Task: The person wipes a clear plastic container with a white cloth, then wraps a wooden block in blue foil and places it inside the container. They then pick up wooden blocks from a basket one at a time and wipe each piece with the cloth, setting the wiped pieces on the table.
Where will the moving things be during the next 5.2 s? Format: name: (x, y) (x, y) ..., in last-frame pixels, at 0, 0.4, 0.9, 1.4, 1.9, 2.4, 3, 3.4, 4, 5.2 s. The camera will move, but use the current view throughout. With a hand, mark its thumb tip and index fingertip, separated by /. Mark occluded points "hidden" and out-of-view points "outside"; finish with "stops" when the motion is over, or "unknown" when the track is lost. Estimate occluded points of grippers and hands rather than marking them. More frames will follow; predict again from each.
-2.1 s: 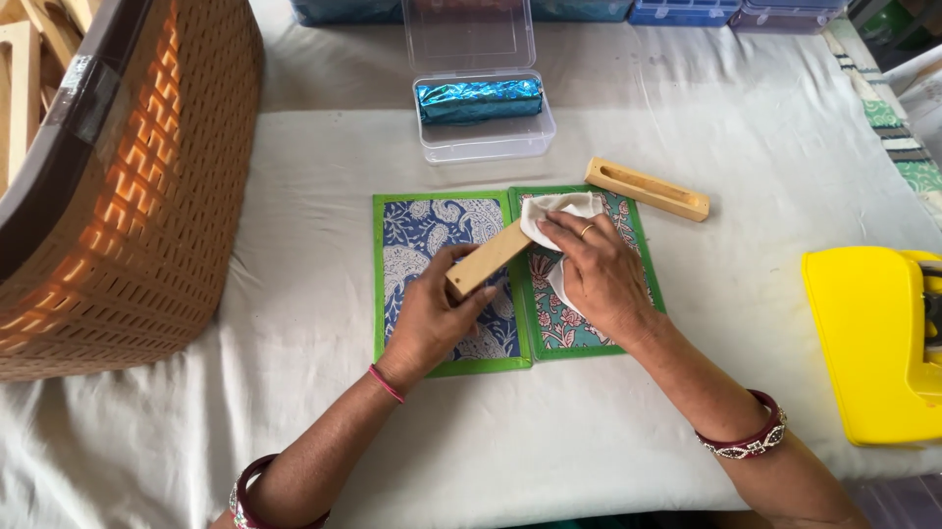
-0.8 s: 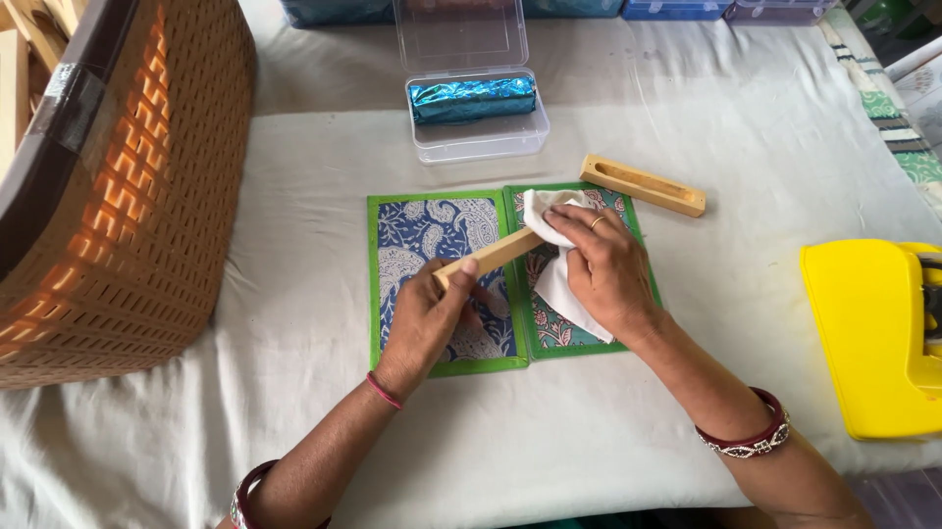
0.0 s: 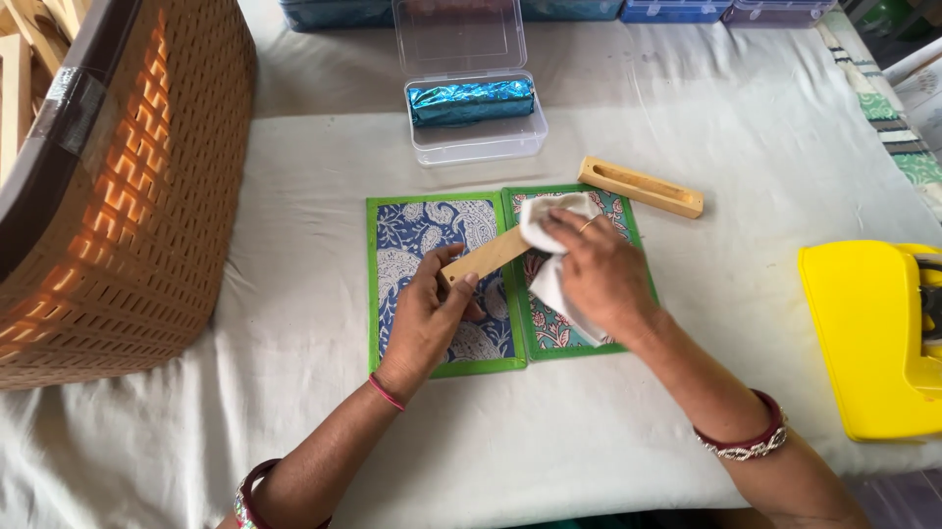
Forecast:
slotted wooden block: (499, 251) (510, 259) (484, 257) (494, 282) (495, 279) (472, 255) (479, 263) (478, 253) (476, 258) (513, 252)
white cloth: (556, 250) (498, 264) (541, 286) (503, 274) (487, 282) (514, 273) (524, 288) (470, 281) (544, 267) (527, 301)
left hand: (473, 276)/(465, 252) (476, 295)/(459, 225) (473, 275)/(472, 246) (490, 319)/(490, 288) (488, 310)/(470, 246) (418, 255)/(423, 215) (451, 279)/(448, 213) (450, 276)/(447, 267) (438, 264)/(431, 229) (481, 282)/(490, 264)
right hand: (565, 259)/(545, 224) (523, 306)/(487, 271) (538, 270)/(531, 234) (517, 319)/(469, 306) (507, 302)/(484, 263) (522, 277)/(504, 226) (535, 273)/(513, 220) (504, 301)/(477, 265) (564, 245)/(543, 211) (537, 296)/(514, 288)

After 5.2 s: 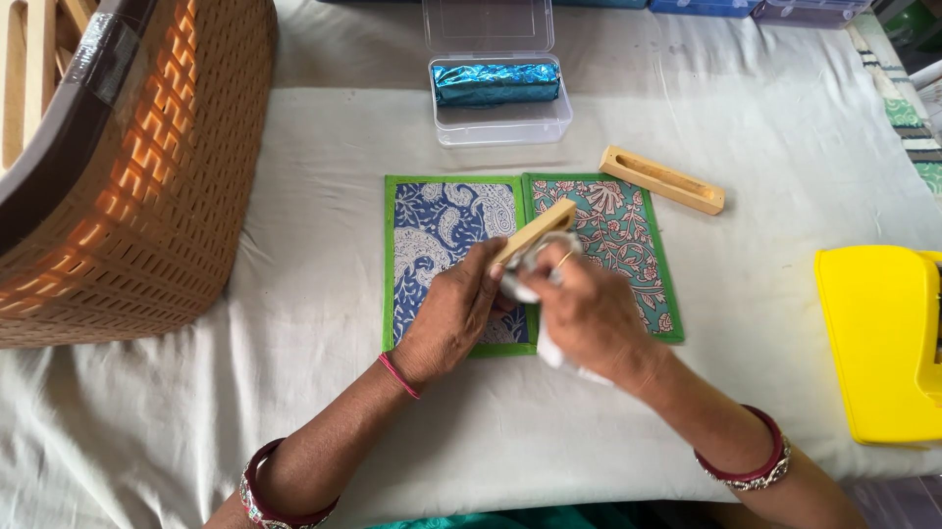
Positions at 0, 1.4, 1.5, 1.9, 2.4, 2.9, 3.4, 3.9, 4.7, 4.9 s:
slotted wooden block: (533, 235) (535, 239) (537, 250) (508, 266) (487, 236) (450, 213) (392, 217) stops
slotted wooden block: (661, 179) (661, 179) (661, 179) (661, 179) (661, 179) (661, 179) (661, 182) (541, 251) stops
white cloth: (542, 287) (594, 243) (596, 241) (550, 242) (482, 266) (649, 208) (680, 169) (557, 228) (591, 246) (528, 296)
left hand: (500, 265)/(507, 247) (485, 253)/(509, 243) (497, 266)/(516, 256) (489, 255)/(514, 256) (437, 236)/(491, 247) (458, 249)/(432, 200) (433, 237)/(420, 196) (491, 292)/(484, 239) (502, 304)/(498, 267) (499, 303)/(494, 270)
right hand: (553, 282)/(529, 273) (592, 214)/(592, 178) (600, 205)/(589, 184) (551, 248)/(558, 195) (494, 320)/(467, 278) (690, 204)/(662, 184) (668, 205)/(672, 165) (569, 276)/(542, 237) (602, 255)/(578, 235) (535, 301)/(520, 278)

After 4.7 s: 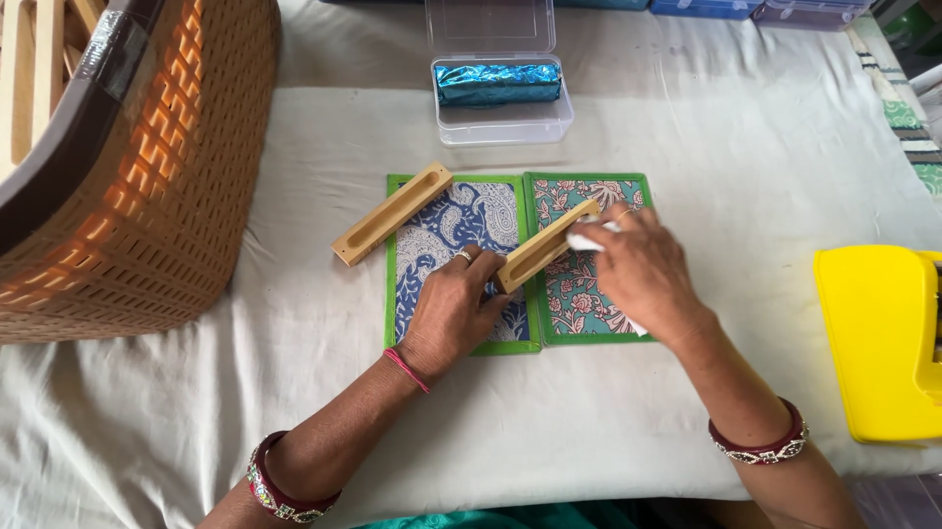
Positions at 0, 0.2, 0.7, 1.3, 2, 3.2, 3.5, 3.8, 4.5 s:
slotted wooden block: (549, 244) (548, 244) (545, 243) (541, 243) stops
white cloth: (593, 244) (530, 294) (594, 267) (548, 242) (548, 230) (578, 234) (534, 230) (582, 235) (574, 239)
left hand: (505, 300)/(501, 264) (502, 300)/(498, 267) (509, 300)/(499, 266) (511, 295)/(491, 267) (511, 288)/(506, 264) (511, 286)/(500, 241) (505, 281)/(489, 229) (503, 266)/(499, 242) (506, 272)/(503, 281)
right hand: (604, 253)/(580, 233) (538, 298)/(523, 275) (594, 249)/(578, 227) (556, 266)/(539, 235) (558, 267)/(543, 224) (586, 235)/(565, 205) (549, 270)/(532, 227) (602, 231)/(572, 195) (575, 244)/(563, 207)

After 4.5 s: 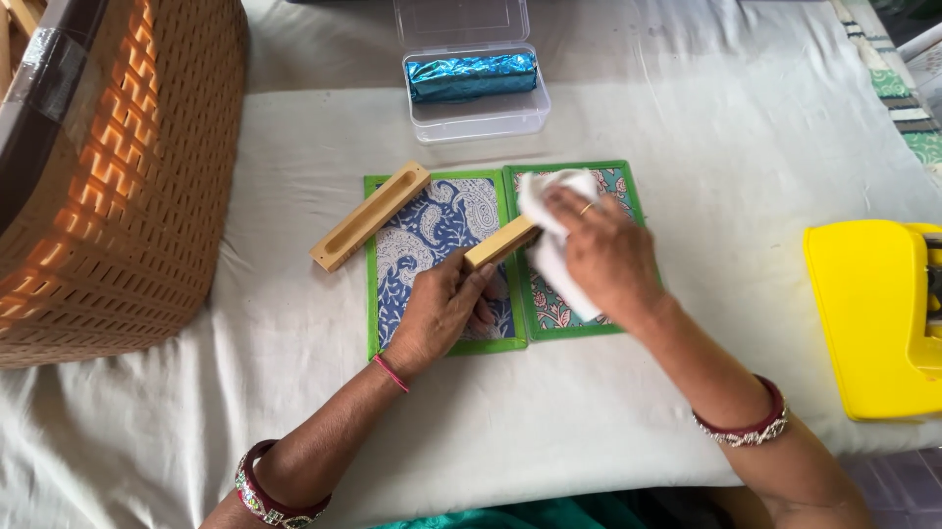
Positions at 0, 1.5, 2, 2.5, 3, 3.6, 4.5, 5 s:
white cloth: (556, 231) (554, 244) (557, 264) (511, 277) (539, 254) (571, 253) (578, 247) (557, 250)
left hand: (488, 268)/(487, 277) (482, 286)/(490, 233) (483, 290)/(490, 230) (490, 293)/(485, 230) (490, 283)/(479, 235) (494, 276)/(476, 240) (486, 261)/(482, 277) (496, 281)/(483, 242)
right hand: (557, 236)/(543, 199) (572, 248)/(545, 223) (563, 247)/(542, 230) (491, 303)/(488, 258) (532, 241)/(510, 207) (571, 212)/(579, 200) (571, 207)/(574, 185) (556, 246)/(545, 215)

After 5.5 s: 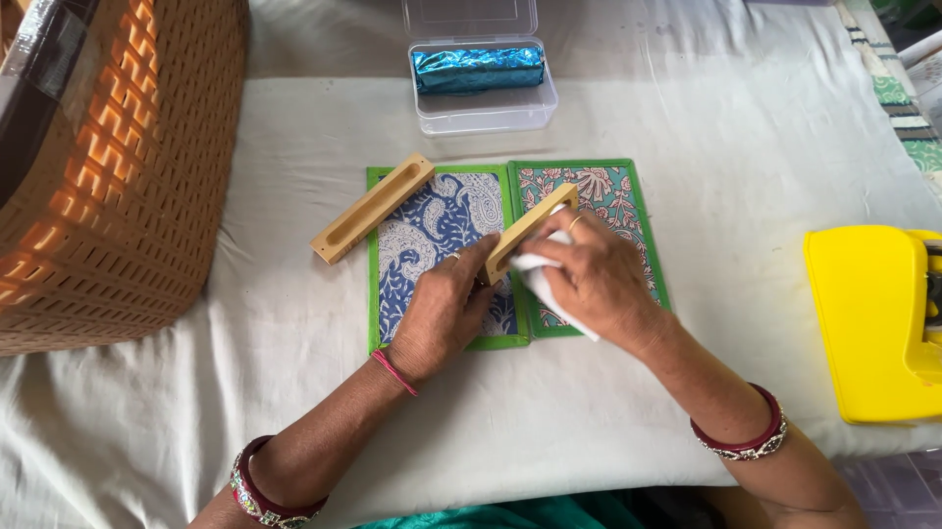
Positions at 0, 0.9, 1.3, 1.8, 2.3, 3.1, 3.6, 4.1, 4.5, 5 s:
white cloth: (546, 273) (518, 248) (540, 235) (586, 228) (552, 239) (595, 225) (578, 237) (521, 252) (564, 243) (493, 272)
left hand: (490, 291)/(494, 232) (498, 286)/(501, 237) (510, 295)/(502, 244) (494, 281)/(486, 241) (494, 280)/(486, 259) (498, 269)/(486, 227) (513, 273)/(501, 245) (486, 251)/(503, 278) (462, 234)/(490, 285) (454, 231)/(480, 272)
right hand: (547, 261)/(521, 251) (512, 294)/(479, 286) (568, 250)/(523, 229) (591, 223)/(568, 204) (550, 246)/(529, 228) (580, 199)/(579, 184) (581, 203)/(581, 170) (528, 272)/(502, 234) (575, 228)/(560, 181) (509, 298)/(471, 285)

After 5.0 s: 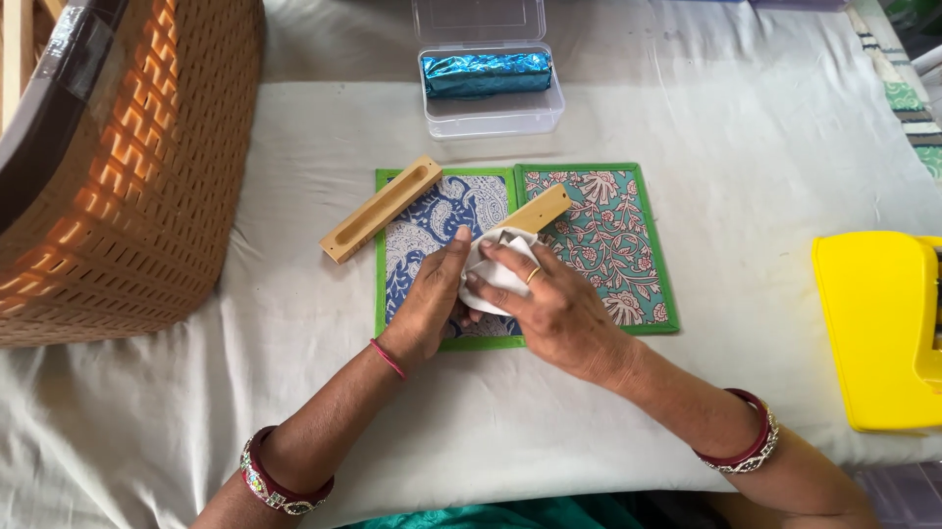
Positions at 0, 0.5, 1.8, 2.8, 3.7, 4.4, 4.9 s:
slotted wooden block: (520, 226) (519, 227) (511, 229) (522, 243) (524, 251) (523, 234) (536, 240)
white cloth: (499, 272) (589, 236) (592, 263) (524, 256) (537, 242) (596, 266) (604, 256)
left hand: (461, 231)/(487, 272) (469, 239)/(491, 273) (476, 243)/(471, 237) (507, 281)/(496, 259) (505, 288)/(497, 270) (493, 267)/(479, 223) (500, 291)/(505, 243)
right hand: (515, 298)/(478, 285) (606, 218)/(581, 182) (568, 220)/(572, 220) (543, 278)/(508, 257) (556, 252)/(528, 223) (595, 247)/(576, 197) (618, 232)/(607, 223)

